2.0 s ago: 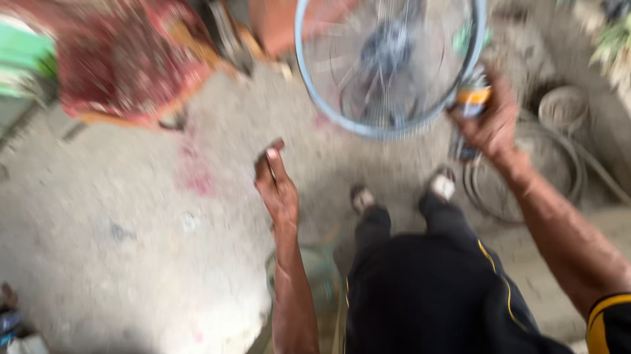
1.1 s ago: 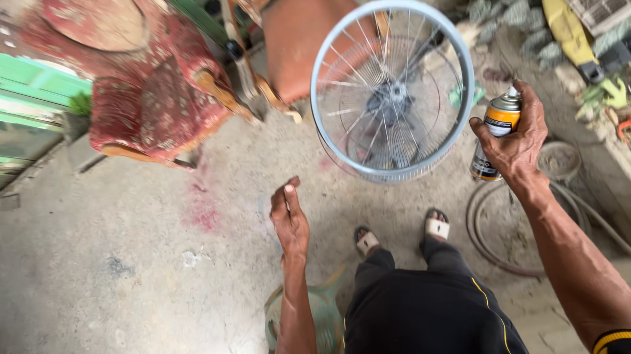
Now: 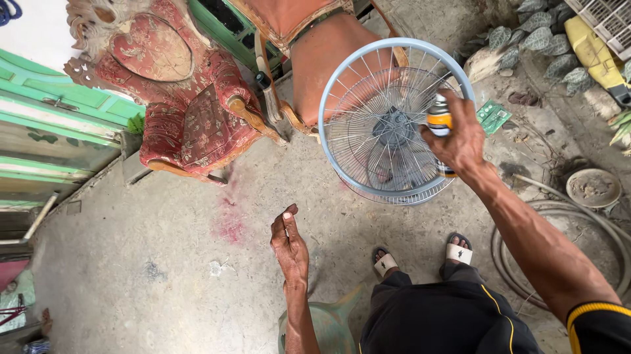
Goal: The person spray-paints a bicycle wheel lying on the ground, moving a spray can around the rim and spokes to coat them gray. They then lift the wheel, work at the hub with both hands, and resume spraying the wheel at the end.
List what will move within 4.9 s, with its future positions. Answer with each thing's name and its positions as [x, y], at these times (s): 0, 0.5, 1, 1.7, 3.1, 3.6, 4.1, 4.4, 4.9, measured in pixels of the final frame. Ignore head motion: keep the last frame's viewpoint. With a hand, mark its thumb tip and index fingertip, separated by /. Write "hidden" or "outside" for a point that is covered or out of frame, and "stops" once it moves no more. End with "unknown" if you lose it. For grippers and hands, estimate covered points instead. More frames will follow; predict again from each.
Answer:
spray paint can with orange band: [442, 133] [465, 152] [433, 173] [459, 157] [403, 161] [359, 195] [369, 144] [371, 152] [308, 126]
left hand: [287, 214]/[295, 208] [306, 199]/[313, 194] [321, 181]/[326, 178] [327, 185]/[331, 182] [253, 207]/[263, 202] [241, 197]/[253, 192] [243, 175]/[255, 172] [244, 163]/[257, 161] [214, 145]/[229, 145]
right hand: [422, 129]/[439, 91] [449, 141]/[482, 112] [416, 161]/[441, 131] [441, 151]/[459, 116] [396, 171]/[390, 138] [351, 182]/[365, 156] [356, 135]/[379, 106] [354, 142]/[379, 114] [300, 124]/[308, 93]

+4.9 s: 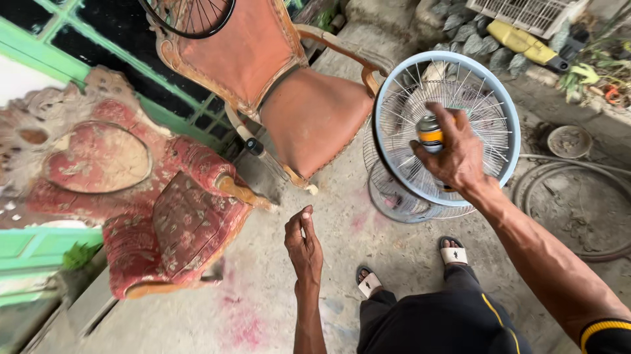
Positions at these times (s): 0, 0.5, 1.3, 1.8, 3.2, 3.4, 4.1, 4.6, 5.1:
spray paint can with orange band: [436, 144] [437, 136] [443, 123] [472, 111] [465, 89] [487, 67] [520, 75] [512, 109] [517, 110]
left hand: [304, 215]/[312, 209] [284, 206]/[292, 201] [295, 193]/[303, 190] [292, 189]/[298, 187] [303, 179]/[308, 177] [309, 175]/[314, 173] [318, 169]/[322, 168] [319, 165]/[322, 163] [325, 160]/[328, 159]
right hand: [417, 147]/[430, 108] [425, 152]/[420, 115] [433, 137]/[426, 103] [461, 118]/[447, 81] [461, 110]/[442, 76] [468, 63]/[475, 20] [501, 74]/[518, 30] [488, 109]/[496, 70] [500, 111]/[505, 76]

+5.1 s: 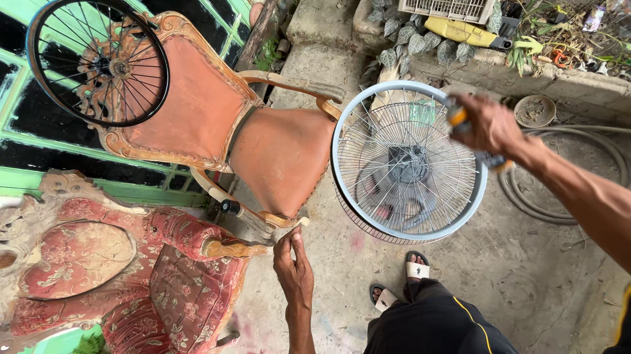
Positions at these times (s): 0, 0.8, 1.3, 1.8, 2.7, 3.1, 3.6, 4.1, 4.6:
spray paint can with orange band: [471, 130] [478, 152] [483, 112] [480, 122] [484, 168] [466, 169] [503, 151] [483, 175] [510, 205]
left hand: [295, 236]/[300, 229] [302, 234]/[306, 227] [302, 234]/[305, 227] [296, 239]/[300, 232] [305, 227]/[308, 221] [315, 225]/[318, 220] [300, 235]/[303, 228] [309, 234]/[312, 228] [317, 237]/[318, 230]
right hand: [455, 134]/[449, 99] [457, 152]/[454, 115] [459, 110]/[472, 68] [460, 123]/[469, 83] [461, 170]/[470, 128] [449, 182]/[449, 146] [484, 159]/[498, 122] [465, 184]/[469, 149] [502, 222]/[496, 182]

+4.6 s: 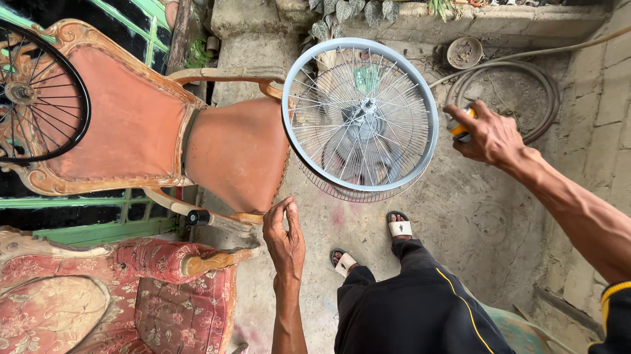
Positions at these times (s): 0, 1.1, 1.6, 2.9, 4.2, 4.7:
spray paint can with orange band: [462, 127] [450, 99] [416, 123] [416, 143] [413, 181] [381, 200]
left hand: [292, 205]/[292, 200] [298, 206]/[297, 200] [306, 205]/[304, 198] [305, 203]/[297, 191] [267, 214]/[266, 202] [269, 203]/[267, 194]
right hand: [459, 145]/[445, 109] [438, 109]/[435, 77] [411, 141]/[400, 105] [406, 158]/[397, 123] [397, 180]/[404, 140] [364, 202]/[359, 161]

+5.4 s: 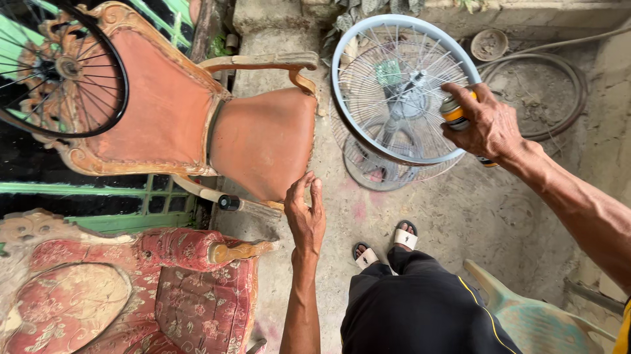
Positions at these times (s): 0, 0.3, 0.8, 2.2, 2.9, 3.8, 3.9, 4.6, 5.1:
spray paint can with orange band: [462, 118] [451, 137] [457, 149] [422, 81] [410, 59] [402, 35] [396, 38] [461, 127] [464, 133]
left hand: [317, 181]/[312, 175] [332, 178]/[327, 172] [328, 178]/[323, 170] [307, 176]/[303, 172] [310, 173]/[307, 168] [297, 153]/[295, 149] [289, 147]/[287, 142] [296, 116]/[296, 111] [365, 123]/[361, 116]
right hand: [444, 130]/[441, 89] [444, 154]/[430, 116] [438, 157]/[431, 116] [421, 100]/[394, 70] [414, 73]/[381, 55] [397, 57]/[376, 15] [396, 56]/[373, 24] [443, 120]/[477, 79] [454, 116]/[500, 92]

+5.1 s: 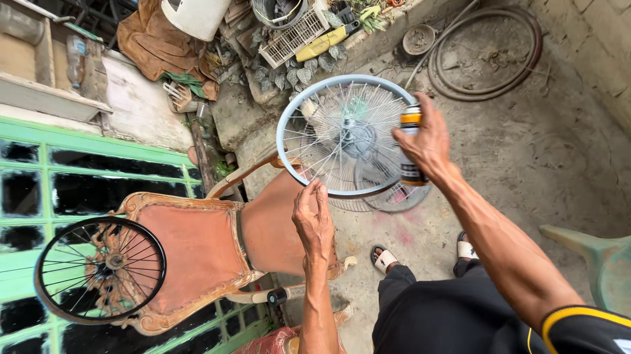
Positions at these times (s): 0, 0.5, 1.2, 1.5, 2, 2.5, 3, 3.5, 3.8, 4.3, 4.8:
spray paint can with orange band: [412, 141] [429, 140] [425, 140] [452, 112] [508, 14] [509, 17] [504, 22] [448, 31] [417, 50] [407, 43] [410, 62]
gray spoked bicycle wheel: [350, 135] [350, 135] [350, 135] [353, 131] [358, 131] [357, 134] [356, 134] [362, 121] stops
left hand: [321, 187]/[318, 182] [343, 195]/[338, 188] [324, 196]/[319, 190] [324, 167]/[318, 162] [354, 110]/[348, 110] [341, 133]/[335, 133] [355, 153]/[346, 154] [396, 127]/[382, 131] [446, 81]/[424, 87] [448, 86]/[430, 98] [450, 95]/[432, 108]
right hand: [395, 133]/[415, 96] [410, 131]/[429, 91] [401, 139]/[412, 93] [428, 111]/[440, 63] [489, 31]/outside [492, 34]/outside [486, 39]/[478, 2] [432, 43]/[418, 7] [408, 62]/[382, 40] [390, 53]/[372, 35] [391, 71]/[373, 55]

